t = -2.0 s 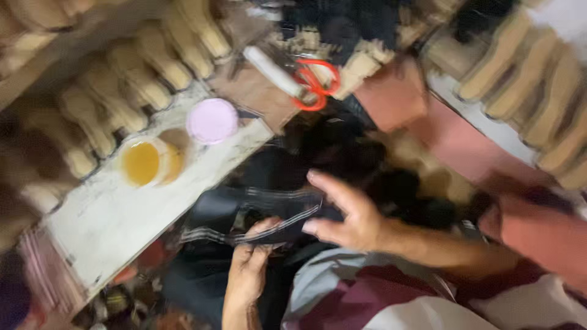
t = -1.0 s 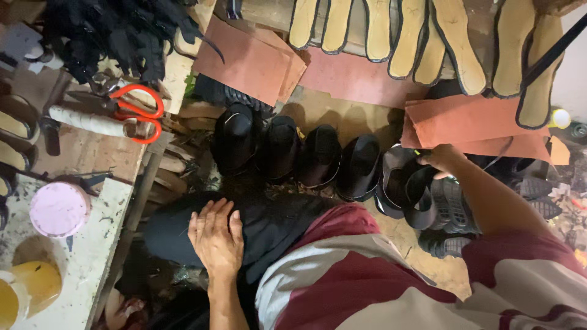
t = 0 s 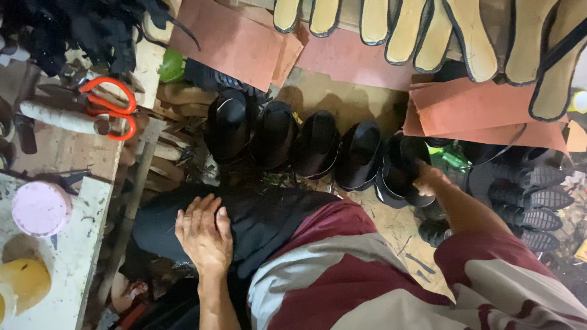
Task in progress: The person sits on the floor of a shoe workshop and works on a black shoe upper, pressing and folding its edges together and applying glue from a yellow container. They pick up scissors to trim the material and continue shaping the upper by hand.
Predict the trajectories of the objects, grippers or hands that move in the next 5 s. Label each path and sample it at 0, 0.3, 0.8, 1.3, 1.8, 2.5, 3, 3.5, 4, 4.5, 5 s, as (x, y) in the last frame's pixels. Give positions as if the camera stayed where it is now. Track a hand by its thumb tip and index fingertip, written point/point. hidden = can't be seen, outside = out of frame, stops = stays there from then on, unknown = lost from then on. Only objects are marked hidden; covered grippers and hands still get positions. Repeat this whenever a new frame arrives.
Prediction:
black shoe upper: (407, 169) (399, 179) (399, 179) hidden hidden hidden hidden hidden hidden hidden hidden
left hand: (222, 209)/(218, 199) (229, 206)/(224, 197) (221, 219)/(217, 209) (193, 218)/(188, 209) (166, 192)/(162, 181) outside outside outside outside outside outside
right hand: (428, 195)/(413, 189) (424, 174)/(410, 167) (377, 174)/(383, 146) (296, 178)/(287, 159) (160, 149)/(151, 123) (45, 239)/(26, 234) (56, 231)/(43, 225) (71, 233)/(63, 227) (59, 243)/(44, 240) (57, 253)/(41, 251) (46, 264)/(29, 260)

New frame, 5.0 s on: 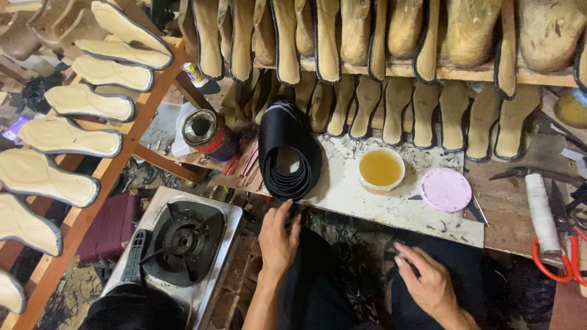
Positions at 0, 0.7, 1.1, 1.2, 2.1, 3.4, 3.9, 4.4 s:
black shoe upper: hidden (312, 284) (333, 289) (331, 285) (331, 284) (309, 252) (320, 250) (325, 254)
left hand: (298, 217)/(290, 202) (313, 240)/(313, 237) (342, 251)/(342, 249) (351, 249)/(343, 244) (356, 265)/(356, 246) (332, 242)/(333, 220) (344, 246)/(348, 225) (349, 251)/(352, 227)
right hand: (399, 262)/(399, 245) (368, 236)/(367, 215) (373, 246)/(369, 222) (380, 244)/(377, 221) (379, 250)/(370, 223) (380, 194)/(388, 190) (387, 235)/(354, 229) (387, 252)/(354, 238)

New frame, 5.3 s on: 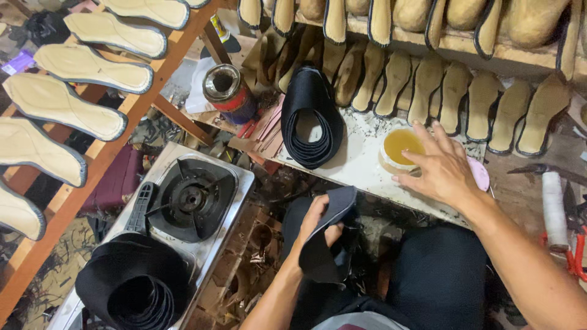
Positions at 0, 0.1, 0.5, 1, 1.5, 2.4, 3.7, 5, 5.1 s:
black shoe upper: (328, 235) (323, 235) (326, 234) (334, 238) (352, 239) (349, 225) (378, 261) (328, 252) (328, 259)
left hand: (340, 226)/(340, 198) (336, 223)/(336, 195) (347, 218)/(349, 192) (361, 219)/(357, 193) (338, 216)/(347, 188) (341, 208)/(329, 178) (356, 230)/(357, 216) (364, 227)/(372, 221) (357, 227)/(366, 220)
right hand: (399, 184)/(405, 156) (402, 178)/(409, 152) (382, 238)/(365, 219) (380, 251)/(362, 235) (369, 257)/(367, 259) (395, 238)/(385, 213) (375, 230)/(376, 192) (386, 229)/(371, 206) (385, 237)/(371, 215)

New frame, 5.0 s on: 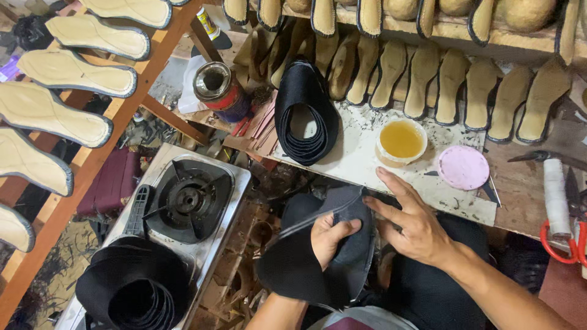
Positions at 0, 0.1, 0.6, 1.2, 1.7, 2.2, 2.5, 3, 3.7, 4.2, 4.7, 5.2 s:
black shoe upper: (321, 249) (322, 256) (327, 255) (346, 235) (305, 241) (325, 246) (329, 247) (318, 245) (327, 246) (334, 248) (329, 246) (327, 236)
left hand: (357, 222)/(365, 216) (351, 222)/(360, 215) (345, 211)/(356, 207) (333, 199)/(342, 193) (338, 209)/(342, 211) (340, 209)/(352, 203) (338, 204)/(347, 199) (303, 189)/(309, 186) (333, 189)/(340, 192) (344, 203)/(350, 202) (340, 202)/(345, 199) (340, 203)/(345, 209)
right hand: (381, 223)/(364, 201) (380, 231)/(364, 210) (386, 236)/(366, 226) (376, 245)/(361, 240) (405, 172)/(410, 152) (381, 228)/(357, 210) (383, 227)/(363, 218) (398, 171)/(404, 142) (373, 236)/(356, 226) (369, 227)/(366, 201) (381, 224)/(365, 216) (368, 232)/(363, 198)

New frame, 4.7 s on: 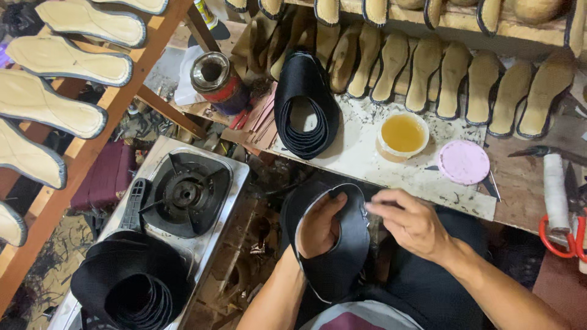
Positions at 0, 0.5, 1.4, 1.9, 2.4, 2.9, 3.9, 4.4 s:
black shoe upper: (330, 240) (327, 230) (329, 229) (324, 219) (320, 215) (320, 217) (303, 241) (310, 243)
left hand: (341, 196)/(347, 193) (341, 196)/(346, 203) (349, 212)/(359, 214) (341, 196)/(351, 191) (347, 215)/(356, 216) (343, 219)/(355, 216) (317, 202)/(320, 186) (322, 216)/(326, 212)
right hand: (383, 218)/(367, 210) (369, 226)/(365, 192) (384, 221)/(368, 206) (383, 227)/(369, 219) (399, 174)/(401, 154) (380, 226)/(361, 214) (408, 178)/(400, 163) (366, 219)/(357, 197)

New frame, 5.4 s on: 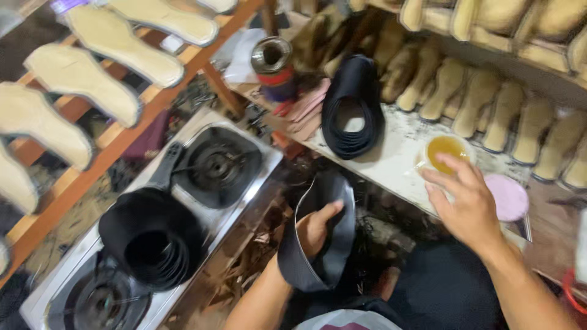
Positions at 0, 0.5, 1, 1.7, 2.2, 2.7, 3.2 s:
black shoe upper: (318, 233) (343, 234) (361, 242) (362, 249) (362, 238) stops
left hand: (337, 200)/(350, 208) (358, 212)/(365, 197) (376, 223)/(389, 215) (385, 232)/(387, 249) (375, 208)/(374, 227) (389, 231)/(375, 244) (390, 235)/(388, 240)
right hand: (430, 190)/(430, 176) (435, 198)/(439, 191) (417, 233)/(401, 219) (417, 247)/(402, 229) (411, 267)/(405, 249) (415, 260)/(408, 243) (418, 283)/(406, 267)

